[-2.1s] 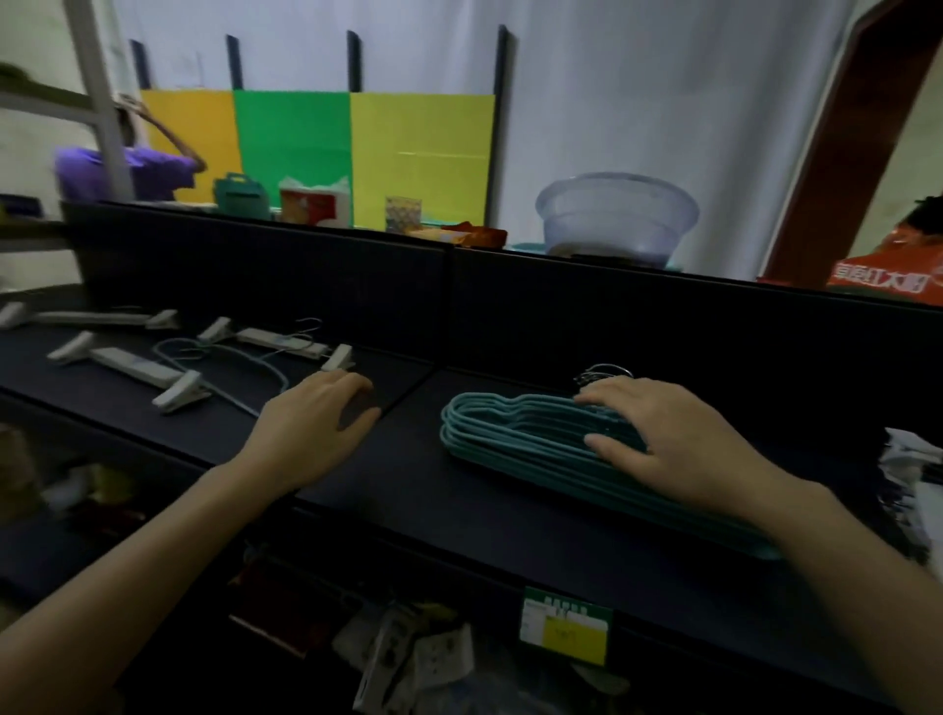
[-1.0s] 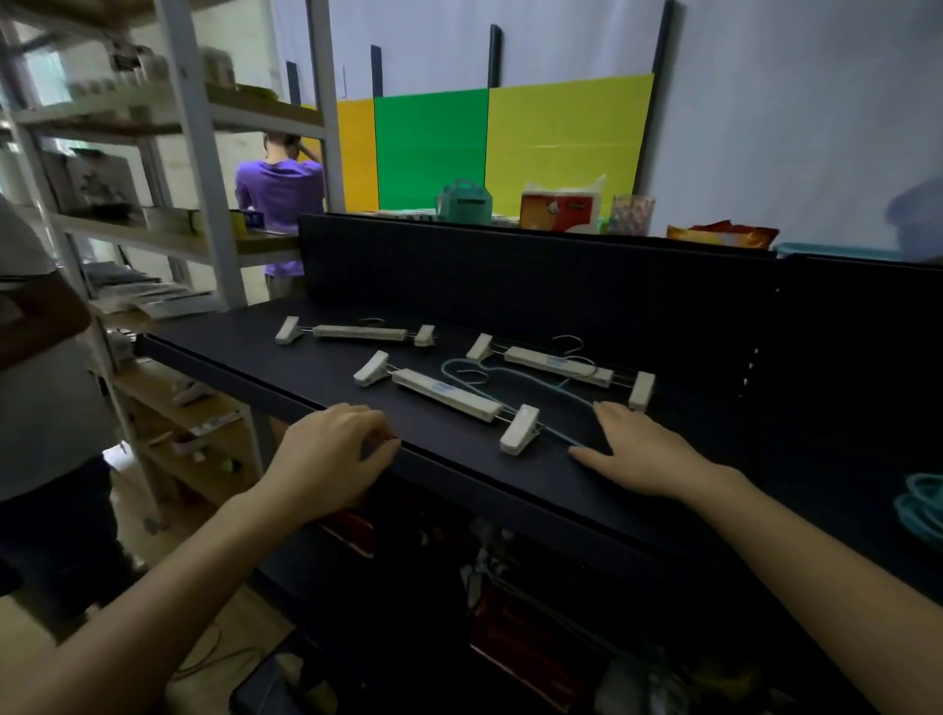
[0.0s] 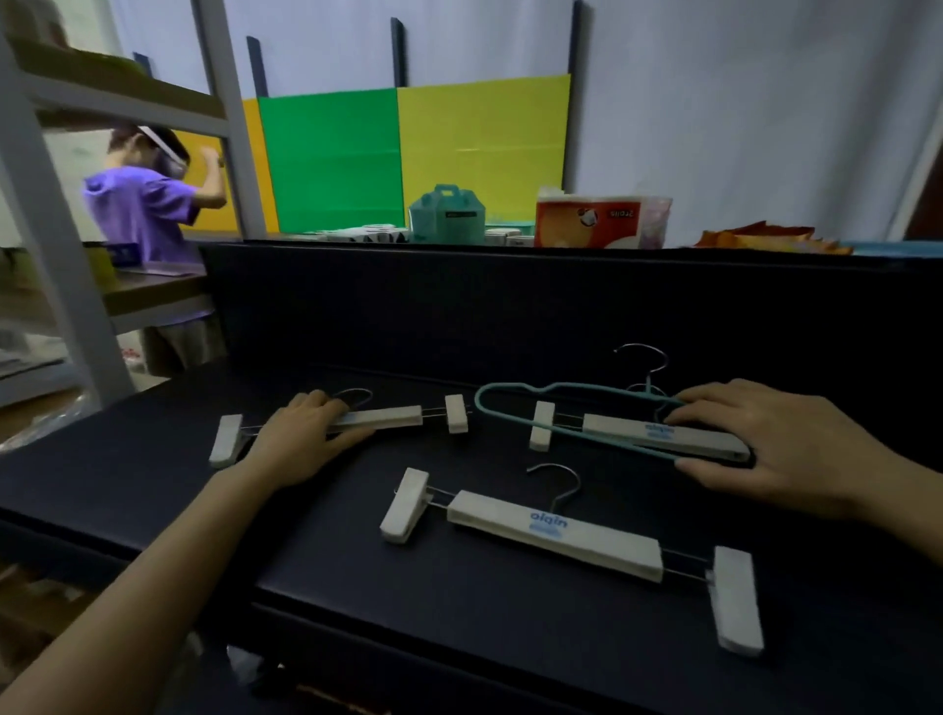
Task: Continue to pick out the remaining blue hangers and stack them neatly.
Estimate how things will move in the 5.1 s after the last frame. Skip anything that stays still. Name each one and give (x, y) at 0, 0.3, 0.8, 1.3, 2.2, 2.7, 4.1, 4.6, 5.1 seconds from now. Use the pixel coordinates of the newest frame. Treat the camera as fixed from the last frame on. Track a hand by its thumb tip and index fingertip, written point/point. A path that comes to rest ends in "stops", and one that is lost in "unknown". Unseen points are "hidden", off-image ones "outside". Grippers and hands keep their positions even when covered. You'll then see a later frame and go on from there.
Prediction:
teal hanger: (619, 417) (609, 402) (876, 505) outside outside outside hidden hidden hidden
white clip hanger: (348, 422) (360, 388) (543, 364) outside outside outside hidden hidden hidden
left hand: (371, 425)/(351, 406) (382, 392)/(366, 378) (563, 370)/(551, 343) outside outside outside outside outside outside
right hand: (727, 472)/(645, 405) (669, 456)/(651, 410) outside unknown

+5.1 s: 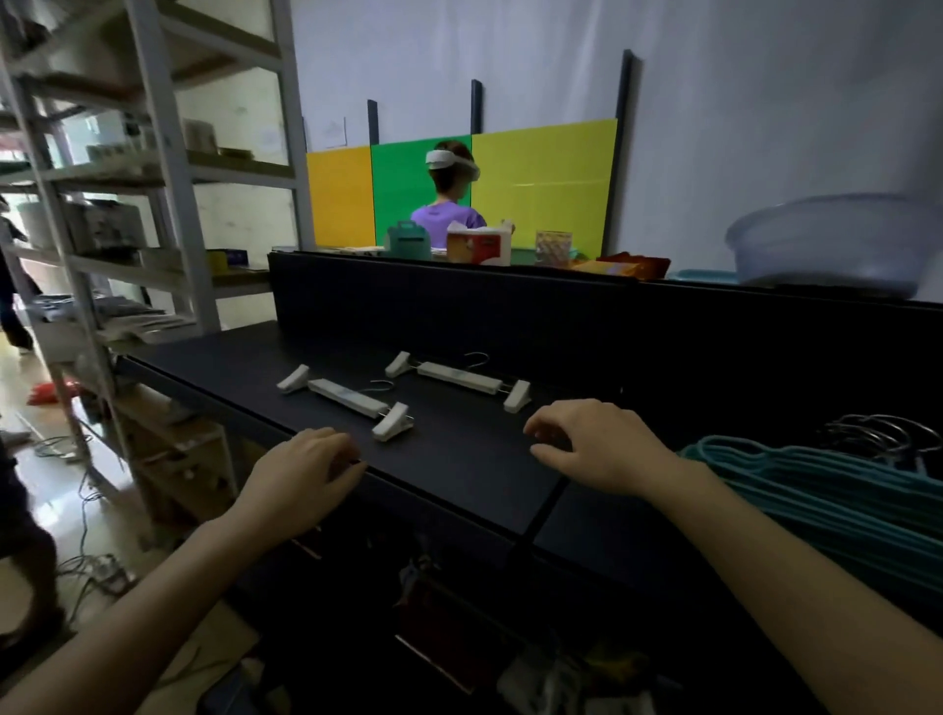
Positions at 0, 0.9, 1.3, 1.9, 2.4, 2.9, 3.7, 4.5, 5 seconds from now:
white clip hanger: (348, 398) (352, 387) (351, 365) (441, 350) (691, 399) outside outside outside outside
white clip hanger: (458, 377) (470, 382) (486, 348) (603, 359) outside hidden hidden outside outside
left hand: (372, 451)/(366, 443) (345, 385)/(371, 382) (344, 371)/(370, 365) (437, 358)/(456, 340) (693, 414)/(712, 379) outside outside outside outside
right hand: (525, 439)/(519, 423) (454, 379)/(461, 357) (463, 343)/(471, 318) (560, 358)/(582, 326) outside unknown

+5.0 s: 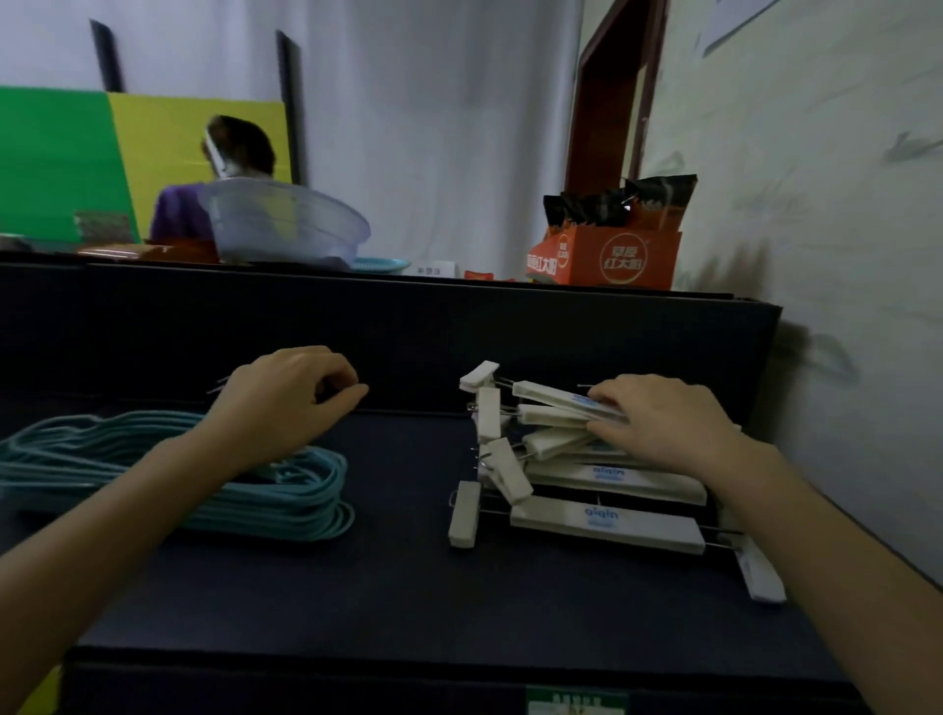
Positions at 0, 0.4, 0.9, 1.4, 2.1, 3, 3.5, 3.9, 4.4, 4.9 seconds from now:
stack of teal hangers: (162, 475) (162, 475) (127, 474) (145, 470) (152, 468) (158, 467) (156, 462) (137, 466) (145, 468) (126, 467)
white clip hanger: (586, 404) (606, 402) stops
left hand: (369, 379)/(362, 383) (178, 397)/(196, 394) (84, 432)/(108, 420) (81, 469)/(86, 450) (72, 456)/(98, 438) (108, 458)/(126, 433) (104, 449)/(96, 446) (74, 456)/(42, 461) (85, 454)/(44, 451) (43, 387)/(104, 438)
right hand: (578, 410)/(577, 386) (444, 389)/(435, 385) (251, 436)/(290, 426) (290, 490)/(328, 479) (327, 485)/(337, 472) (317, 484)/(323, 468) (344, 473)/(344, 463) (321, 470)/(336, 465) (305, 472)/(329, 462) (361, 407)/(311, 444)

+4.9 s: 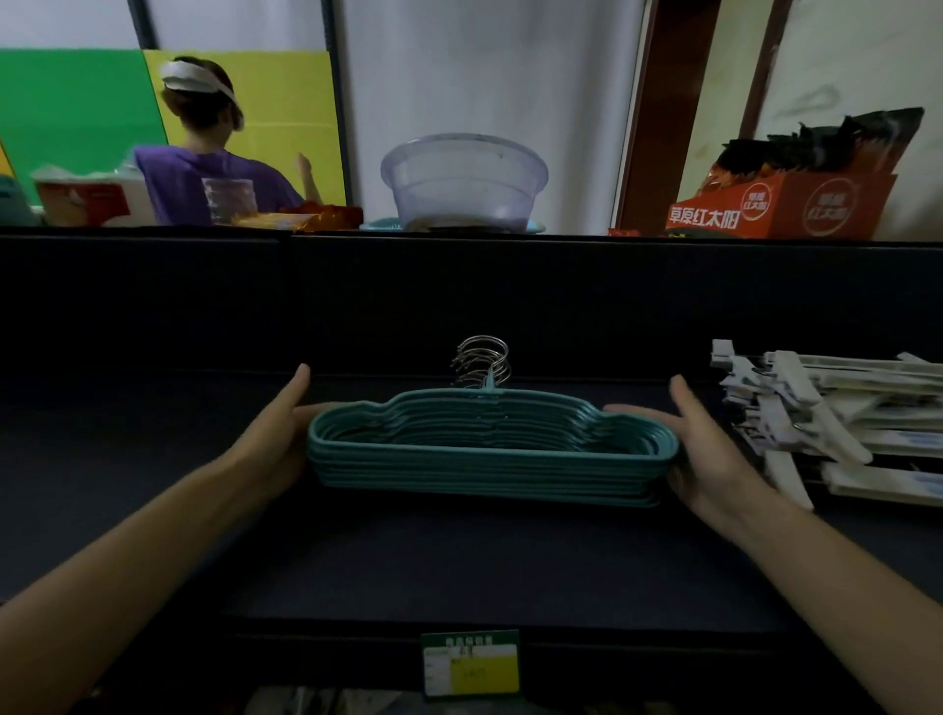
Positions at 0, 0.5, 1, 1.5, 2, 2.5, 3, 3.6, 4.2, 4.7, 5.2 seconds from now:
left hand: (319, 366)/(378, 415) (317, 363)/(390, 414) (331, 368)/(391, 416) (364, 443)/(358, 442) (368, 434)/(365, 426) (372, 443)/(364, 443) (365, 443)/(356, 436) (392, 420)/(382, 447) (327, 369)/(392, 404) (323, 383)/(374, 404) (312, 392)/(354, 405)
right hand: (661, 377)/(593, 416) (689, 379)/(602, 413) (683, 383)/(602, 412) (628, 456)/(637, 449) (629, 453)/(639, 443) (608, 460)/(617, 454) (618, 458)/(627, 446) (585, 431)/(600, 463) (684, 381)/(595, 413) (688, 398)/(618, 419) (663, 398)/(602, 420)

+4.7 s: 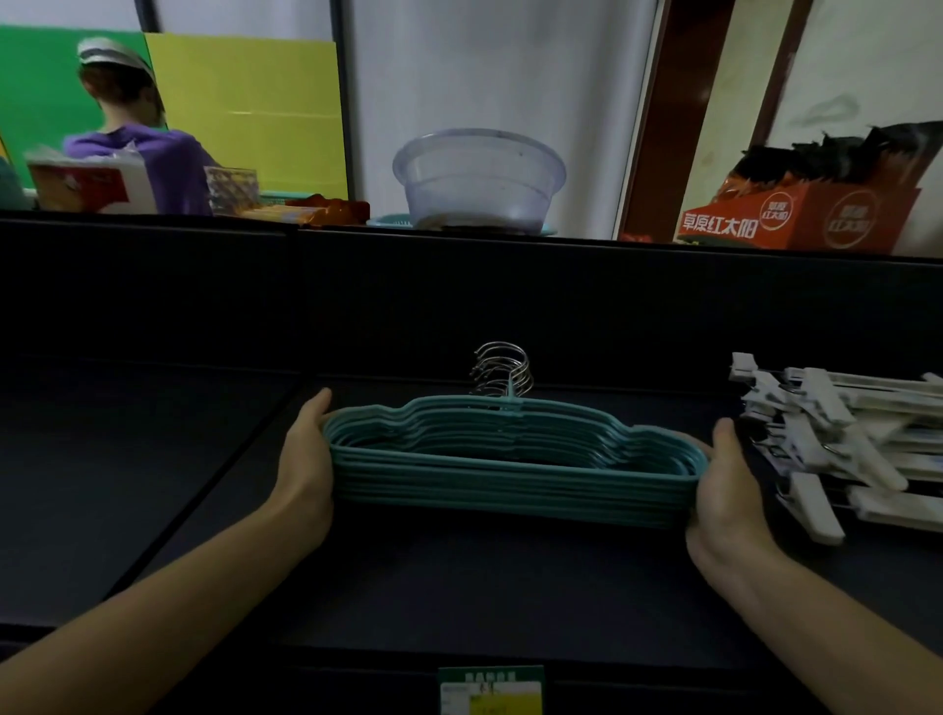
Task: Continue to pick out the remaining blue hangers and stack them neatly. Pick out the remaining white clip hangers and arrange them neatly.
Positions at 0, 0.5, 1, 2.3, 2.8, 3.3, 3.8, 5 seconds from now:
stack of teal hangers: (511, 463) (493, 457) (404, 449) (448, 449) stops
white clip hanger: (900, 402) (900, 402) (900, 402) (900, 402) (900, 402) (900, 402) (900, 402) (842, 343)
white clip hanger: (883, 382) (883, 382) (883, 382) (883, 382) (919, 382) outside outside outside
left hand: (332, 388)/(385, 411) (319, 397)/(363, 411) (231, 398)/(269, 415) (771, 360)/(724, 365) (822, 369)/(867, 395) (931, 373)/(926, 397) outside (825, 361)/(794, 340)
right hand: (717, 415)/(642, 435) (689, 414)/(626, 436) (595, 405)/(538, 423) (917, 343)/(877, 347) (904, 381)/(871, 387) outside outside outside

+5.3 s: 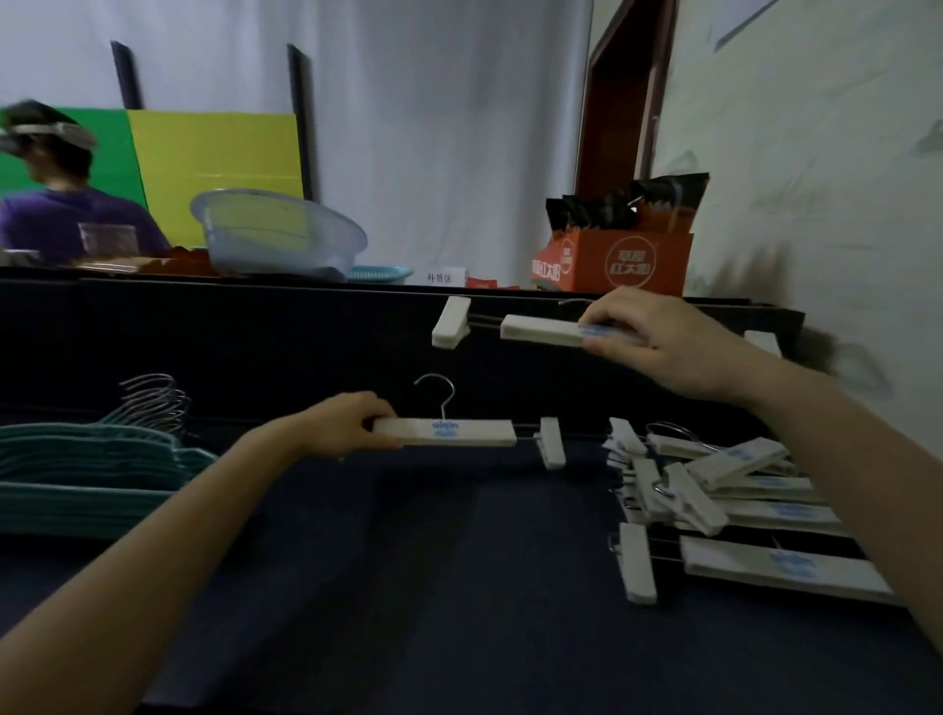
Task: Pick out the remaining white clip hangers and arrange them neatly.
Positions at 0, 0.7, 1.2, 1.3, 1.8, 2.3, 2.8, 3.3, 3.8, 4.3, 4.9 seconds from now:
white clip hanger: (737, 460) (737, 460) (737, 460) (737, 460) (737, 460) (737, 460) (729, 461) (828, 386) (857, 351) (803, 308) (569, 326)
white clip hanger: (445, 432) (435, 452) stops
white clip hanger: (592, 335) (466, 488) (421, 499) (425, 499) (423, 481) stops
white clip hanger: (700, 450) (700, 450) (700, 450) (700, 450) (700, 450) (700, 450) (700, 450) (722, 451) (721, 451) (666, 363) (408, 507)
left hand: (402, 443)/(403, 426) (380, 462)/(389, 456) (379, 464)/(388, 460) (379, 458)/(389, 455) (381, 435)/(388, 424) (537, 419)/(538, 419) (647, 420)/(649, 419) (649, 392)/(651, 412) (705, 450)/(675, 447) (641, 374)/(624, 372) (351, 531)/(386, 485)
right hand: (580, 339)/(574, 327) (450, 492)/(444, 472) (401, 503)/(402, 477) (408, 501)/(408, 476) (409, 486)/(403, 453) (669, 394)/(626, 392) (745, 468)/(710, 444) (834, 397)/(818, 373) (857, 364)/(850, 341) (810, 318)/(798, 289) (579, 340)/(571, 308)

